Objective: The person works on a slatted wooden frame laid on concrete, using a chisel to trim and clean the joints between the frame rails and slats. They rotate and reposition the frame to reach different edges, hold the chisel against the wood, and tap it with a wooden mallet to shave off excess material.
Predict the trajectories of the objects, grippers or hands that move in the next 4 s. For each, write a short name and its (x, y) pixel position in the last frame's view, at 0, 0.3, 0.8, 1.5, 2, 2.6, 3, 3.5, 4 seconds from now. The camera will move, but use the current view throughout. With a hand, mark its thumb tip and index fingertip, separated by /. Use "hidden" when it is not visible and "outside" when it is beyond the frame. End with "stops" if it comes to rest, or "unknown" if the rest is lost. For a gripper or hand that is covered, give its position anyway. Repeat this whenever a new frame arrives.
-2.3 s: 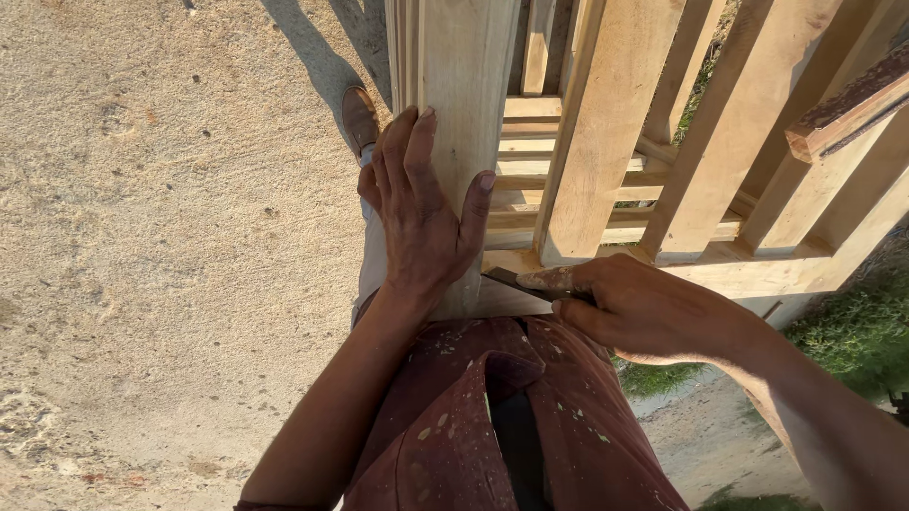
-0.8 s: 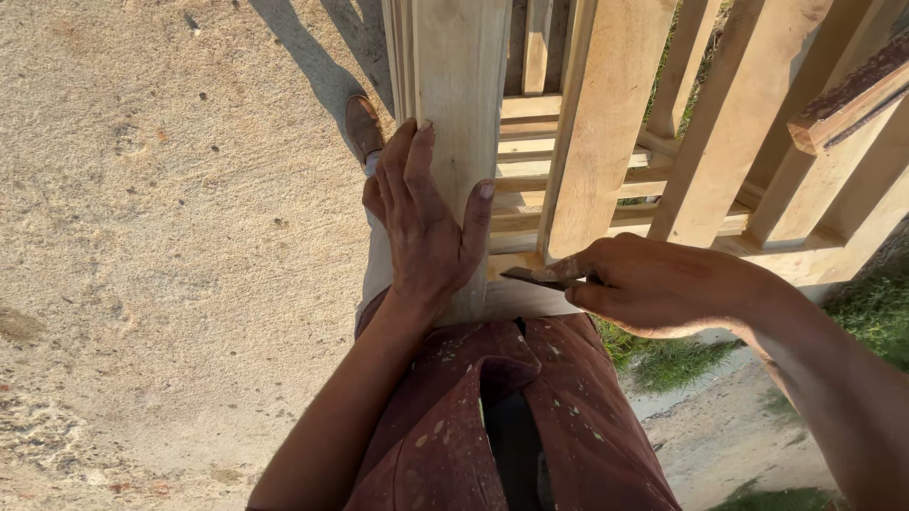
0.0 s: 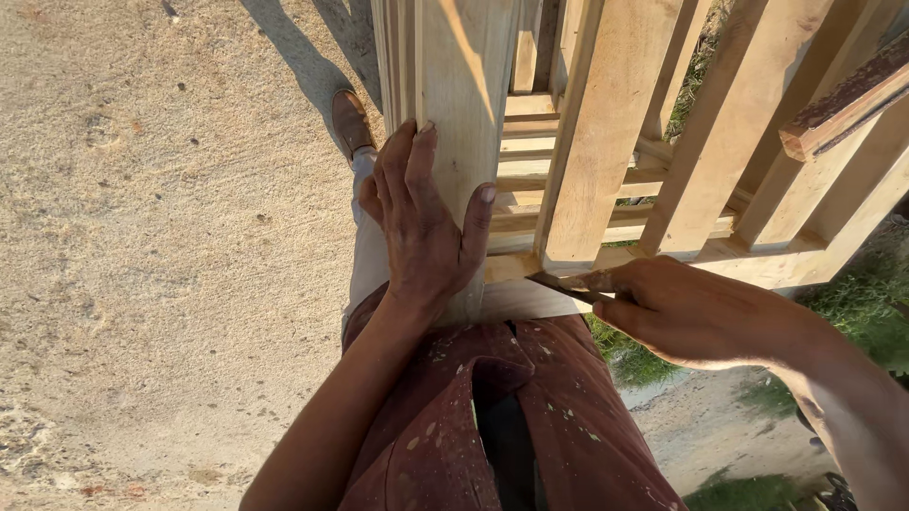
flat metal chisel: (585, 295) (593, 314) (594, 316) (594, 312) (586, 311) (552, 276) (579, 298) (580, 342) (622, 278)
left hand: (488, 187)/(425, 131) (494, 192)/(430, 132) (499, 191)/(434, 129) (502, 190)/(437, 129) (502, 191)/(436, 128) (504, 193)/(437, 130) (505, 196)/(438, 133) (506, 192)/(441, 129) (504, 213)/(483, 176)
right hand: (576, 297)/(573, 294) (599, 326)/(616, 338) (598, 335)/(630, 359) (606, 334)/(647, 372) (593, 326)/(631, 359) (545, 292)/(569, 307) (575, 305)/(591, 313) (588, 355)/(597, 361) (626, 311)/(620, 278)

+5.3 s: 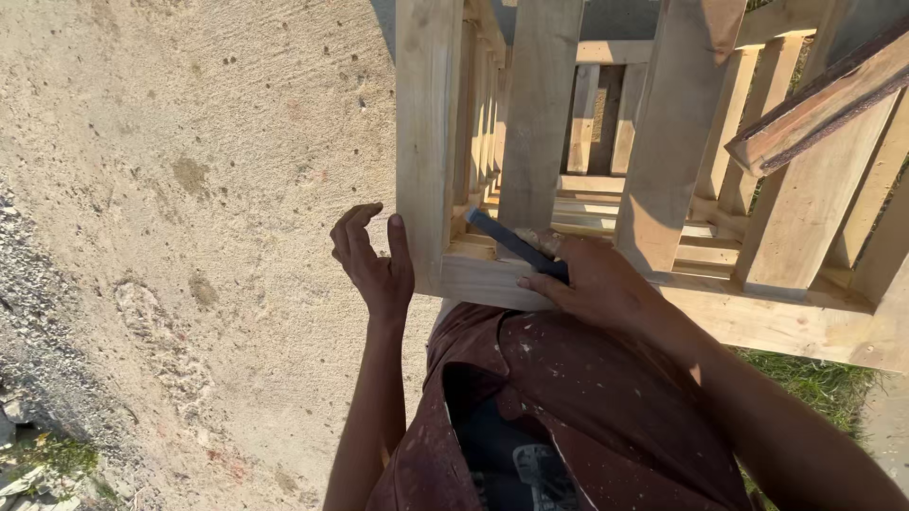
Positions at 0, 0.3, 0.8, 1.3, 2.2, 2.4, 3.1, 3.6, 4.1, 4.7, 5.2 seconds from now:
flat metal chisel: (520, 247) (498, 227) (455, 186) (456, 196) (469, 217) (468, 220) (454, 223) (456, 228) (477, 231) (475, 289) (473, 326)
left hand: (400, 215)/(384, 204) (462, 244)/(459, 211) (449, 218)/(444, 211) (431, 228)/(425, 211) (395, 194)/(416, 209) (396, 193)/(416, 207) (392, 191)/(406, 201) (392, 191)/(403, 199) (390, 193)/(400, 200) (479, 297)/(491, 286) (442, 275)/(440, 269)
right hand: (528, 281)/(535, 252) (520, 240)/(516, 236) (458, 200)/(457, 159) (458, 139)/(470, 189) (502, 150)/(494, 202) (495, 162)/(487, 210) (463, 177)/(468, 224) (469, 183)/(474, 228) (496, 190)/(484, 219) (539, 346)/(507, 332) (459, 332)/(468, 303)

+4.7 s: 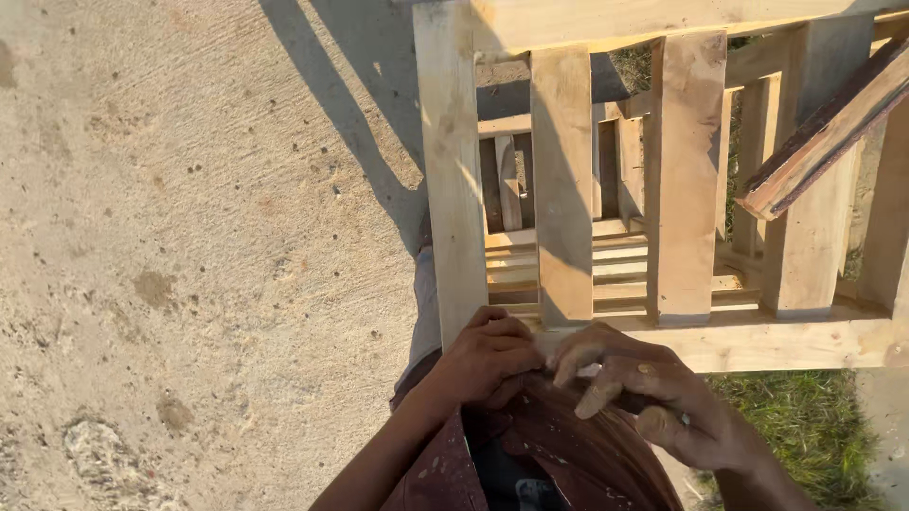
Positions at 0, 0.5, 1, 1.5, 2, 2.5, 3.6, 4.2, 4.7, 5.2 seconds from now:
flat metal chisel: (530, 366) (528, 403) (529, 395) (480, 203) (460, 184) (449, 179) (457, 175) (460, 165) (485, 190) (498, 430)
left hand: (531, 373)/(543, 361) (498, 360)/(494, 354) (638, 307)/(648, 279) outside (500, 7)/(485, 5) (494, 5)/(478, 8) (487, 5)/(473, 5) (489, 1)/(475, 1) (497, 1)/(484, 4) (486, 96)/(499, 33)
right hand: (647, 421)/(596, 409) (520, 414)/(514, 380) (531, 420)/(547, 387) (481, 225)/(488, 208) (467, 209)/(461, 186) (455, 202)/(448, 180) (457, 173)/(453, 172) (460, 173)/(453, 176) (472, 205)/(477, 216) (495, 450)/(499, 439)

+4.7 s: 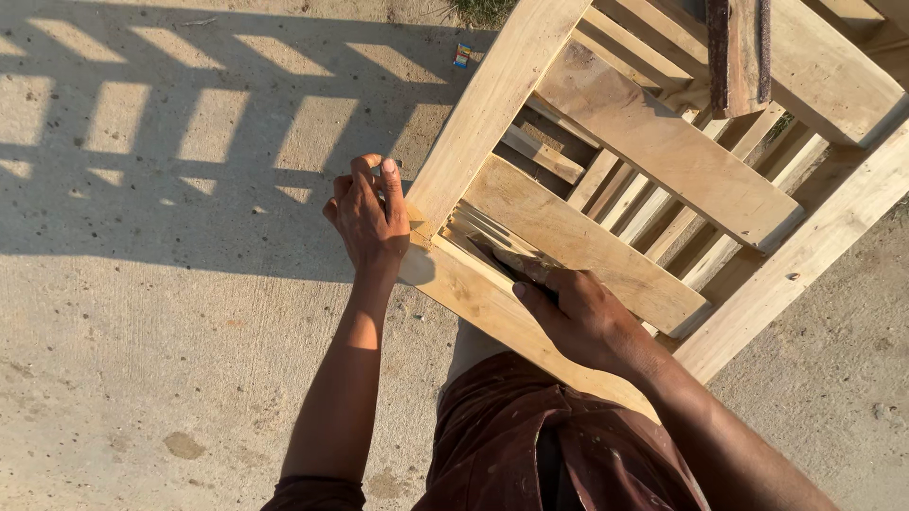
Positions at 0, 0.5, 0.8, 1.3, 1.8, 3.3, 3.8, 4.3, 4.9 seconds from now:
flat metal chisel: (517, 274) (717, 418) (687, 430) (667, 424) hidden (660, 411) (644, 382) (650, 387) (738, 379)
left hand: (392, 164)/(384, 165) (453, 232)/(417, 190) (451, 236)/(415, 195) (451, 246)/(411, 206) (457, 244)/(415, 201) (465, 246)/(417, 200) (475, 241)/(423, 196) (477, 234)/(424, 192) (481, 242)/(439, 206)
right hand: (522, 299)/(531, 292) (733, 441)/(726, 421) (748, 493)/(703, 432) (728, 499)/(689, 452) (691, 477)/(668, 419) (693, 465)/(668, 411) (681, 441)/(664, 391) (662, 428)/(654, 379) (758, 402)/(795, 416)

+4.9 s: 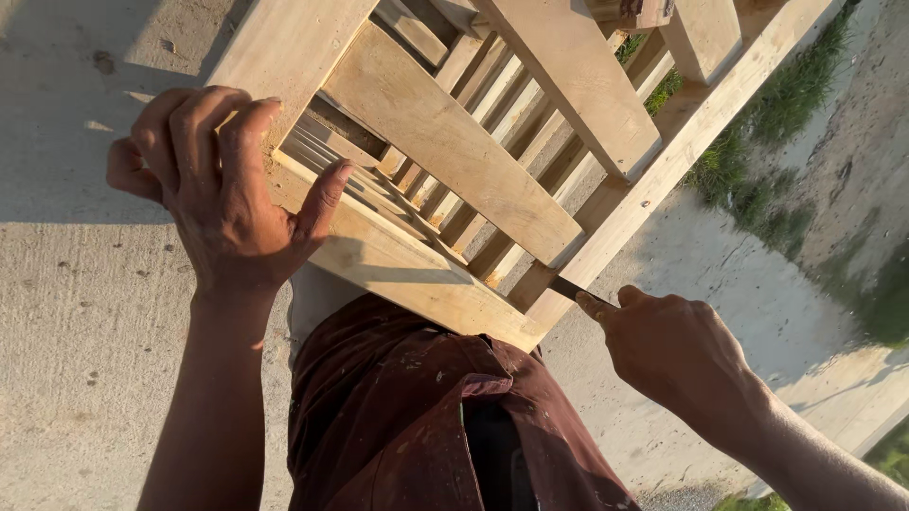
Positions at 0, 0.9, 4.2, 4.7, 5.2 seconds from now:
flat metal chisel: (589, 301) (577, 284) (584, 275) (569, 257) (600, 278)
left hand: (348, 163)/(275, 103) (380, 166)/(292, 102) unknown
right hand: (608, 319)/(628, 326) (596, 297)/(585, 287) (608, 291)/(598, 271) (610, 276)/(586, 252) (607, 297)/(603, 272)

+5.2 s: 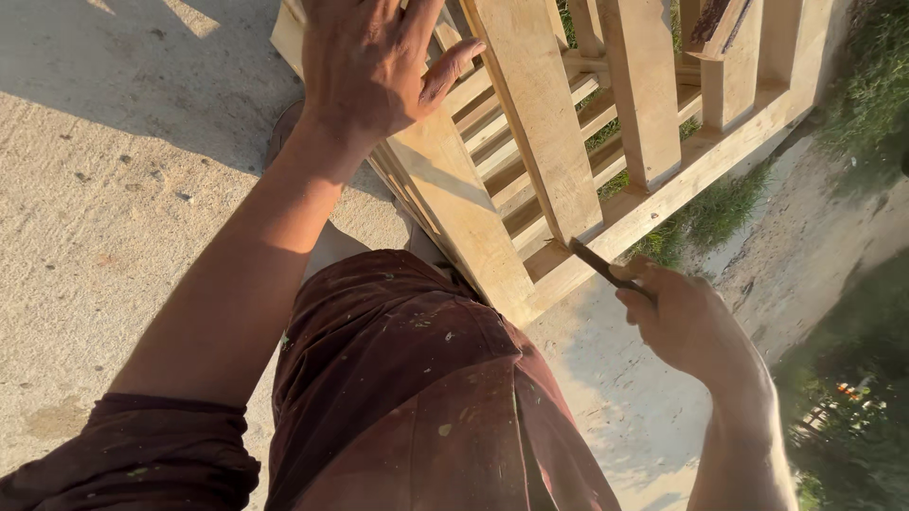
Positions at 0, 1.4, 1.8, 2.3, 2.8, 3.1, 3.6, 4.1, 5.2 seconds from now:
flat metal chisel: (611, 271) (622, 247) (645, 204) (636, 204) (597, 230) (603, 222) (633, 200) (643, 213) (634, 211)
right hand: (616, 289)/(613, 268) (633, 263)/(631, 243) (656, 223)/(649, 201) (664, 218)/(643, 211) (633, 225)/(608, 229) (634, 222)/(613, 223) (665, 201)/(642, 202) (676, 221)/(689, 228) (653, 215)/(682, 220)

